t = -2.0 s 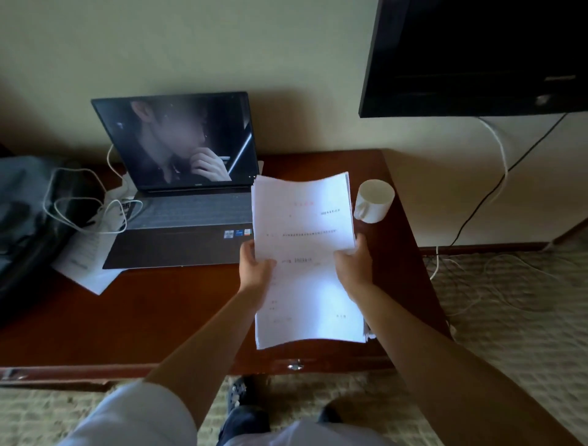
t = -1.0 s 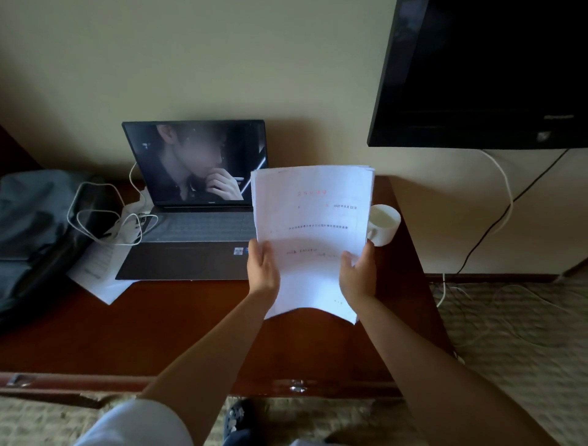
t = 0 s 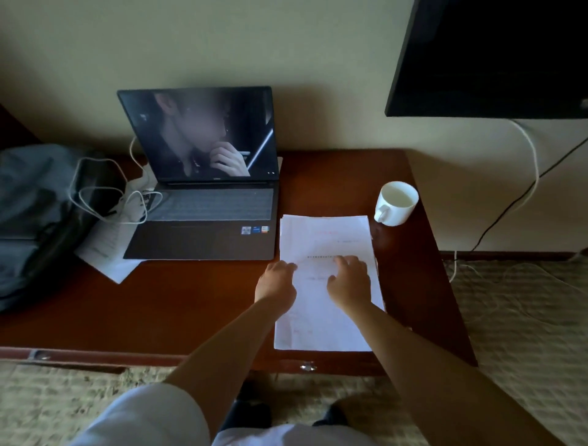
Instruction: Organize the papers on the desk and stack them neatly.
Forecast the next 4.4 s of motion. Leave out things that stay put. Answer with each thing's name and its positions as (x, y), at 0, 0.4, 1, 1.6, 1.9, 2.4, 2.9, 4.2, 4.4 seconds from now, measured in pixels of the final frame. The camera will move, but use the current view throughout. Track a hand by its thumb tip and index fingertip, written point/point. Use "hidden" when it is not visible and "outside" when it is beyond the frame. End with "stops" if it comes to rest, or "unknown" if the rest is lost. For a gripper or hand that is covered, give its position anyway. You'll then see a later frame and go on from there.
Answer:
stack of papers with cartoon flyer on top: (136, 207) (136, 207) (136, 207) (136, 207) (129, 218) (129, 216) (122, 237) (109, 339) (112, 341)
left hand: (284, 278)/(294, 261) (212, 248)/(222, 253) (109, 252)/(115, 248) (118, 246)/(116, 244) (126, 242)/(126, 248) (130, 239)/(132, 239) (124, 268)/(126, 268) (50, 380)/(70, 372) (62, 377)/(87, 364)
right hand: (335, 272)/(337, 255) (258, 249)/(261, 232) (144, 276)/(141, 275) (137, 247)/(147, 249) (143, 241)/(153, 244) (143, 236)/(147, 239) (141, 237)/(151, 242) (164, 291)/(184, 286) (156, 314)/(176, 303)

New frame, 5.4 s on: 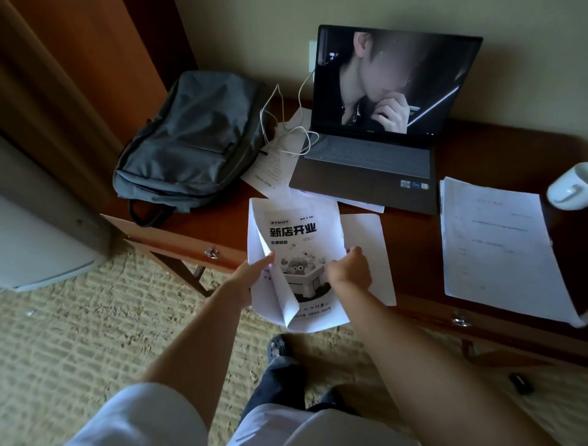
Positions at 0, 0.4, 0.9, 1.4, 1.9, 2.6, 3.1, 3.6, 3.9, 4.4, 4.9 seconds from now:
stack of papers with cartoon flyer on top: (299, 262) (299, 263) (346, 253) (289, 263) (324, 231) (301, 269) (295, 247) (287, 260) (280, 186) (300, 161) (300, 148)
left hand: (279, 254)/(277, 262) (284, 247)/(284, 261) (265, 266)/(264, 274) (247, 271)/(255, 254) (250, 276)/(250, 271) (234, 226)/(239, 221) (242, 214)/(241, 217) (254, 247)/(245, 247) (233, 171)/(232, 162) (253, 167)/(253, 166) (242, 159)/(238, 145)
right hand: (335, 261)/(347, 254) (336, 270)/(338, 265) (394, 272)/(388, 275) (333, 262)/(332, 260) (379, 243)/(377, 235) (353, 233)/(348, 238) (331, 220)/(334, 213) (318, 230)/(320, 223) (320, 173)/(322, 163) (338, 188)/(338, 173) (336, 165)/(348, 155)

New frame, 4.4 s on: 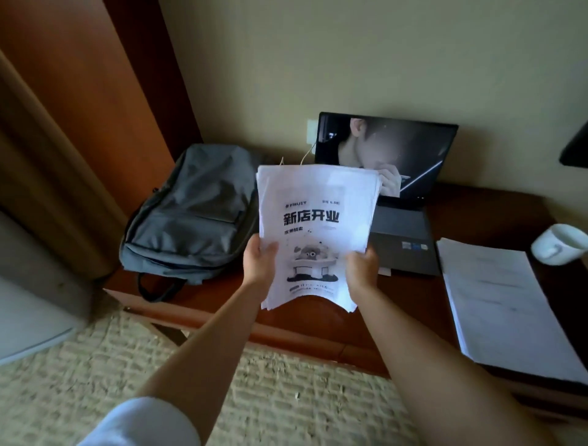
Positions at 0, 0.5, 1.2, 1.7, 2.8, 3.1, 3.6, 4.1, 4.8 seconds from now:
stack of papers with cartoon flyer on top: (314, 235) (315, 226) (304, 252) (300, 259) (465, 295) (527, 300) (518, 309) (513, 306) (565, 239)
left hand: (273, 244)/(273, 243) (265, 239)/(263, 228) (272, 248)/(265, 236) (266, 258)/(254, 239) (415, 299)/(415, 273) (474, 301)/(470, 280) (464, 308)/(450, 298) (480, 299)/(450, 293) (508, 259)/(501, 232)
right hand: (353, 259)/(350, 244) (352, 241)/(360, 229) (352, 247)/(364, 233) (351, 271)/(365, 251) (499, 309)/(512, 296) (555, 310)/(562, 296) (541, 323)/(548, 315) (536, 310)/(540, 307) (570, 263)/(578, 247)

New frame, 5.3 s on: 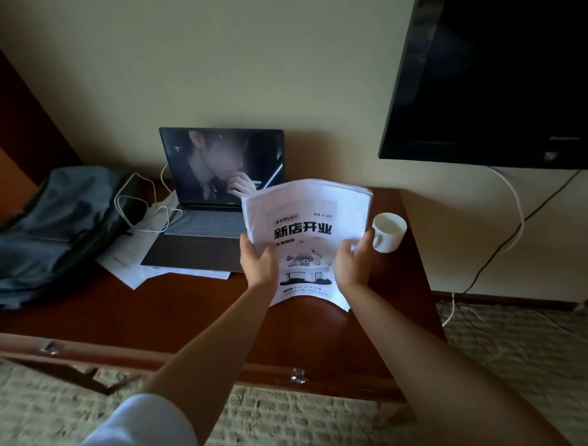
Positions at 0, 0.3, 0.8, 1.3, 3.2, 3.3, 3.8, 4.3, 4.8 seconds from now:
stack of papers with cartoon flyer on top: (305, 242) (307, 244) (322, 291) (320, 295) (328, 297) stops
bunch of loose white printed sheets: (130, 256) (130, 256) (130, 256) (130, 256) (130, 256) (130, 256) (130, 256) (143, 248) (135, 259)
left hand: (271, 248)/(262, 232) (277, 266)/(267, 254) (284, 287)/(287, 278) (280, 293)/(282, 277) (141, 262)/(146, 262) (138, 263)/(143, 259) (135, 257)/(109, 264) (165, 250)/(159, 255) (147, 282)/(143, 288)
right hand: (348, 242)/(356, 233) (344, 257)/(355, 249) (358, 288)/(361, 279) (343, 290)/(356, 274) (196, 264)/(198, 268) (188, 256)/(193, 261) (181, 246)/(185, 242) (182, 243)/(185, 241) (178, 243)/(178, 240)

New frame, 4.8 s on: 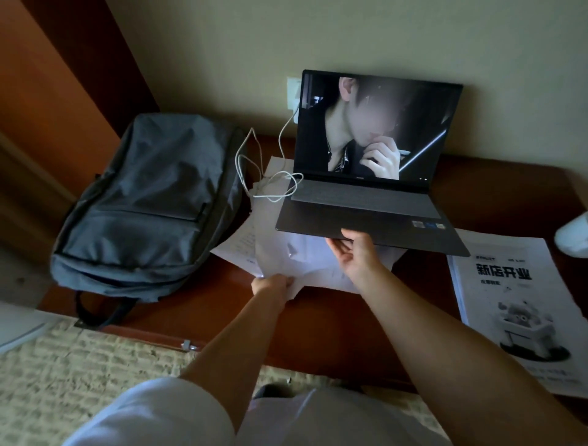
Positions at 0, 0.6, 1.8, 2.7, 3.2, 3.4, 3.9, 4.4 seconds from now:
open gray laptop: (370, 177) (368, 179) (362, 178) (362, 143) (360, 144) (358, 142) (360, 160) (347, 178)
bunch of loose white printed sheets: (294, 253) (296, 297) (301, 264) (301, 264) (305, 278) (312, 284) (308, 297) (288, 316)
left hand: (291, 276)/(278, 279) (249, 269)/(245, 247) (266, 214)/(246, 205) (295, 225)/(277, 211) (268, 260)/(254, 231) (279, 257)/(251, 234) (270, 286)/(266, 268) (253, 304)/(254, 286)
right hand: (335, 232)/(335, 229) (342, 230)/(343, 229) (327, 238)/(327, 226) (333, 210)/(331, 203) (329, 207)/(332, 198) (330, 208)/(332, 198) (331, 217)/(333, 206) (321, 233)/(322, 221)

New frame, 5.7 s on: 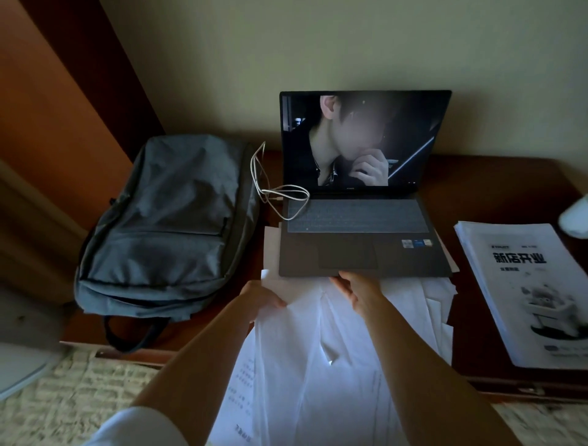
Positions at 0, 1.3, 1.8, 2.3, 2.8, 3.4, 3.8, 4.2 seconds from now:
bunch of loose white printed sheets: (326, 354) outside hidden hidden hidden (497, 327) (450, 283) (480, 296)
left hand: (290, 309)/(275, 296) (296, 387)/(287, 378) outside/(282, 423) outside (385, 381)/(362, 356) (353, 267)/(336, 264) (335, 267)/(310, 240) (323, 280)/(307, 256)
right hand: (336, 273)/(339, 273) (420, 388)/(436, 391) outside/(442, 432) outside (532, 402)/(535, 376) (453, 287)/(465, 268) (425, 283)/(447, 283) (462, 291)/(456, 290)

